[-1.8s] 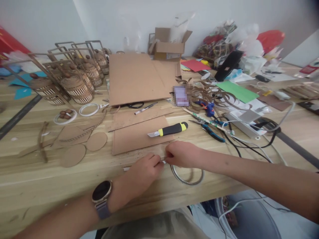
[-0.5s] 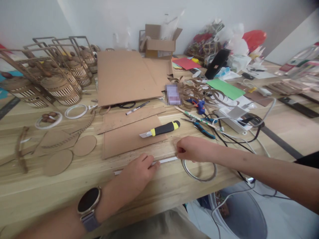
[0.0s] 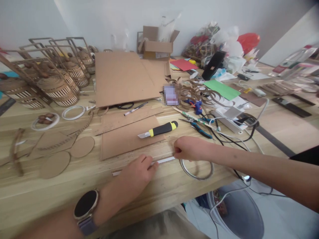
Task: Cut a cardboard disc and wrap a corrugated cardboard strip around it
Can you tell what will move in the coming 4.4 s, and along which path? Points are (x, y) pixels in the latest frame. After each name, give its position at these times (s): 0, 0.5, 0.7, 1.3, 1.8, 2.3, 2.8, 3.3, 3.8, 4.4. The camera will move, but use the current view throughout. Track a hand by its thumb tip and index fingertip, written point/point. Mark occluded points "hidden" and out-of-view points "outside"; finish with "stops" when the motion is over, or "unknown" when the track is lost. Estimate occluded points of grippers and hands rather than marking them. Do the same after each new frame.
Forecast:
narrow corrugated cardboard strip: (156, 163) (172, 155) (174, 158) (175, 157) (177, 157) (168, 156) (167, 154) (167, 154) (149, 163) (134, 170)
roll of white double-sided tape: (196, 165) (197, 165) (197, 165) (201, 161) (201, 160) (194, 162) (191, 163) (189, 165) (187, 165) (187, 158)
cardboard disc: (82, 147) (82, 147) (82, 147) (82, 147) (82, 147) (82, 147) (82, 147) (82, 147) (82, 147) (108, 147)
left hand: (144, 169)/(155, 167) (168, 164)/(172, 166) (168, 165)/(171, 167) (167, 164)/(170, 168) (171, 165)/(174, 164) (160, 163)/(165, 166) (161, 162)/(162, 164) (162, 161)/(162, 163) (104, 137)/(104, 135) (102, 140)/(102, 142)
right hand: (179, 155)/(181, 159) (178, 155)/(183, 162) (180, 155)/(182, 161) (183, 155)/(188, 159) (184, 155)/(185, 158) (179, 153)/(181, 160) (175, 149)/(179, 157) (176, 150)/(180, 155) (171, 147)/(172, 147) (140, 159)/(134, 138)

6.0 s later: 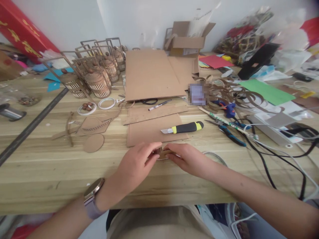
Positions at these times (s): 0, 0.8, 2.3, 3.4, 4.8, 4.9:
narrow corrugated cardboard strip: (163, 159) (165, 158) (171, 158) (174, 156) stops
roll of white double-sided tape: (214, 161) (214, 161) (192, 159) (193, 152) (231, 159) (231, 160)
cardboard disc: (162, 154) (164, 155) (173, 155) hidden (173, 153) (173, 154)
left hand: (155, 151)/(161, 145) (160, 153)/(167, 151) (165, 153)/(170, 155) unknown
right hand: (168, 155)/(164, 159) (168, 154)/(169, 160) (189, 152)/(187, 151) (188, 155)/(173, 147) (207, 152)/(210, 158) (206, 152)/(210, 159)

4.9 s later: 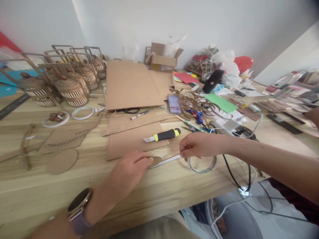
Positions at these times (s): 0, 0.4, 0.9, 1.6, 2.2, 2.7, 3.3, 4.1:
narrow corrugated cardboard strip: (158, 165) (154, 167) (152, 166) (116, 172) (114, 157) (117, 145) (112, 152) (146, 133)
roll of white double-sided tape: (202, 160) (185, 162) (181, 160) (172, 158) (174, 152) (172, 146) (176, 118) (175, 118)
cardboard disc: (155, 161) (156, 162) (154, 161) hidden hidden hidden (143, 149) (143, 149)
left hand: (147, 159)/(153, 162) (146, 161)/(153, 166) (144, 157)/(149, 159) (160, 150)/(166, 155) (155, 155)/(155, 162) (147, 141)/(150, 149) (148, 134)/(153, 140) (114, 142)/(119, 148)
right hand: (183, 156)/(187, 161) (165, 156)/(167, 164) (161, 154)/(167, 164) (168, 152)/(162, 158) (170, 151)/(165, 152) (176, 155)/(177, 160) (173, 122)/(171, 125) (175, 119)/(174, 125)

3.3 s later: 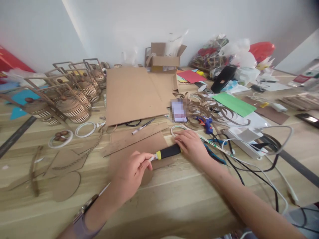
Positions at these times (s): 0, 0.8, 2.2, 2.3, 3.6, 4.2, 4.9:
narrow corrugated cardboard strip: (109, 185) (145, 155) (167, 146) (181, 149) (185, 166) (184, 167) (174, 162)
left hand: (147, 159)/(153, 163) (112, 169)/(119, 172) (136, 170)/(140, 152) (140, 171)/(144, 152) (141, 169)/(142, 172) (140, 171)/(140, 174) (143, 174)/(144, 179)
right hand: (176, 138)/(174, 141) (177, 138)/(178, 144) (154, 164)/(147, 160) (148, 168)/(142, 164) (147, 165)/(146, 162) (146, 165)/(144, 163) (147, 169)/(146, 175)

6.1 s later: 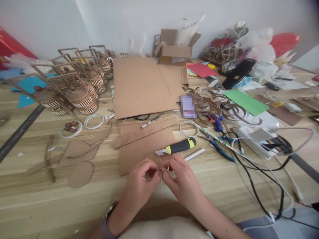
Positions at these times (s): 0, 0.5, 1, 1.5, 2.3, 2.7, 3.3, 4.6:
narrow corrugated cardboard strip: (186, 159) (172, 162) (167, 163) (152, 161) (165, 173) (166, 174) (174, 177) (198, 164)
cardboard disc: (153, 159) (153, 159) (153, 159) (153, 159) (153, 159) (153, 159) (153, 164) (154, 178)
white tape backing strip: hidden (173, 160) (194, 151) (221, 141) (224, 123) hidden hidden hidden
left hand: (156, 171)/(158, 176) (152, 174)/(149, 182) (139, 176)/(130, 184) (120, 178)/(115, 170) (130, 174)/(125, 171) (141, 175)/(134, 175) (150, 172)/(149, 157) (142, 171)/(157, 175)
right hand: (165, 166)/(162, 172) (176, 153)/(172, 157) (210, 153)/(209, 156) (239, 141)/(235, 141) (227, 118)/(222, 121) (161, 178)/(159, 173) (180, 178)/(178, 179) (166, 170)/(167, 169)

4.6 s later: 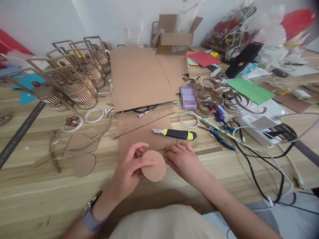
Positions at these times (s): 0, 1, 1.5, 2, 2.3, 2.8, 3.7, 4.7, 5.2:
narrow corrugated cardboard strip: (197, 153) (165, 155) (164, 158) (164, 159) (164, 159) (164, 160) (168, 159) stops
cardboard disc: (154, 166) (156, 153) (158, 157) (159, 157) (159, 157) (161, 159) (165, 157) (159, 157) (160, 157)
left hand: (142, 160)/(156, 164) (149, 158)/(152, 157) (151, 160)/(156, 159) (151, 160)/(157, 159) (152, 160)/(158, 159) (152, 160)/(159, 159) (153, 160)/(159, 165) (147, 163)/(153, 159) (147, 161)/(153, 160)

